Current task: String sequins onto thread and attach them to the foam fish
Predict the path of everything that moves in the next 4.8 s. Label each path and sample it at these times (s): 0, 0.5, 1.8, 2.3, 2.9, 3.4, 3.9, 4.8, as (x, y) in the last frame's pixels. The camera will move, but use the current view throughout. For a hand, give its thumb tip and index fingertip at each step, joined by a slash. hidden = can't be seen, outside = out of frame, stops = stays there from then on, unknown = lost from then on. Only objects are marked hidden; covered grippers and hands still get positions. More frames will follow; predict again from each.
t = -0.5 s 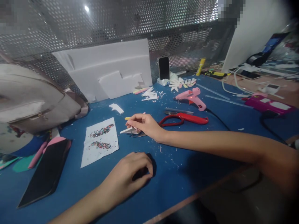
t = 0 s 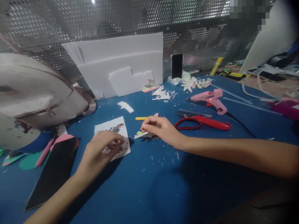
thin needle with thread: hidden hidden (136, 144) (135, 148) stops
left hand: (122, 143)/(123, 145) (123, 143)/(125, 143) (125, 150)/(123, 144) (124, 150)/(121, 144) (123, 151)/(122, 144) (123, 151)/(121, 144) stops
right hand: (143, 127)/(143, 131) (142, 127)/(143, 132) (144, 143)/(147, 148) (146, 147)/(149, 152) stops

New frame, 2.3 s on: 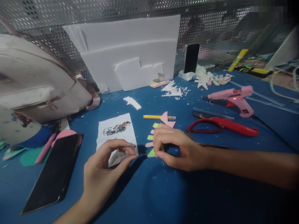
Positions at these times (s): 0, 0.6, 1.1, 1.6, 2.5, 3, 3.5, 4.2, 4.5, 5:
left hand: (132, 154)/(130, 147) (131, 155)/(130, 148) (131, 155)/(130, 148) (132, 157)/(134, 150) (131, 158)/(134, 152) (131, 157)/(134, 150) (132, 160)/(134, 151) (133, 157)/(137, 155) stops
right hand: (159, 153)/(163, 160) (159, 154)/(164, 160) (159, 154)/(164, 160) (157, 155)/(162, 161) (159, 154)/(163, 160) (161, 155)/(165, 160) (161, 158)/(165, 163) stops

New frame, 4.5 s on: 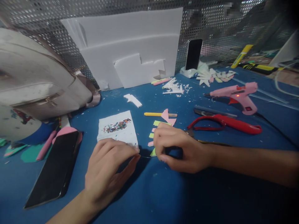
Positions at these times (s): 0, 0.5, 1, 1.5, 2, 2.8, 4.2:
thin needle with thread: (147, 157) (146, 156) (147, 152) (148, 155) (151, 154) (151, 149) (151, 160)
left hand: (134, 154)/(138, 153) (133, 153)/(138, 153) (135, 153)/(142, 155) (140, 154)/(146, 156) (145, 154)/(150, 156) (140, 156)/(142, 156) (146, 159)/(146, 151)
right hand: (162, 158)/(166, 162) (161, 156)/(164, 161) (157, 151)/(158, 155) (153, 160)/(152, 158) (154, 156)/(155, 156) (155, 148)/(157, 147) (152, 159)/(154, 158)

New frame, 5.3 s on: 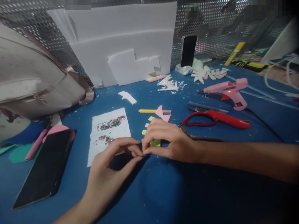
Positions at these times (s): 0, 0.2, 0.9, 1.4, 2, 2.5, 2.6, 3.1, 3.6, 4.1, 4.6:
thin needle with thread: (143, 155) (143, 155) (143, 155) (142, 155) (142, 152) (145, 137) hidden hidden hidden hidden hidden
left hand: (139, 155)/(139, 147) (139, 156)/(139, 147) (139, 155)/(140, 146) (139, 154)/(138, 144) (138, 153)/(135, 141) (131, 141)/(137, 129) (134, 140)/(141, 130) (137, 138)/(141, 127) (122, 143)/(123, 146) (122, 144)/(123, 149) (126, 139)/(125, 143)
right hand: (144, 153)/(145, 152) (144, 152)/(146, 152) (144, 152)/(146, 152) (144, 153)/(145, 153) (146, 150)/(146, 152) (149, 135)/(148, 138) (147, 137)/(148, 139) (148, 139)/(149, 138) (146, 139)/(148, 140) stops

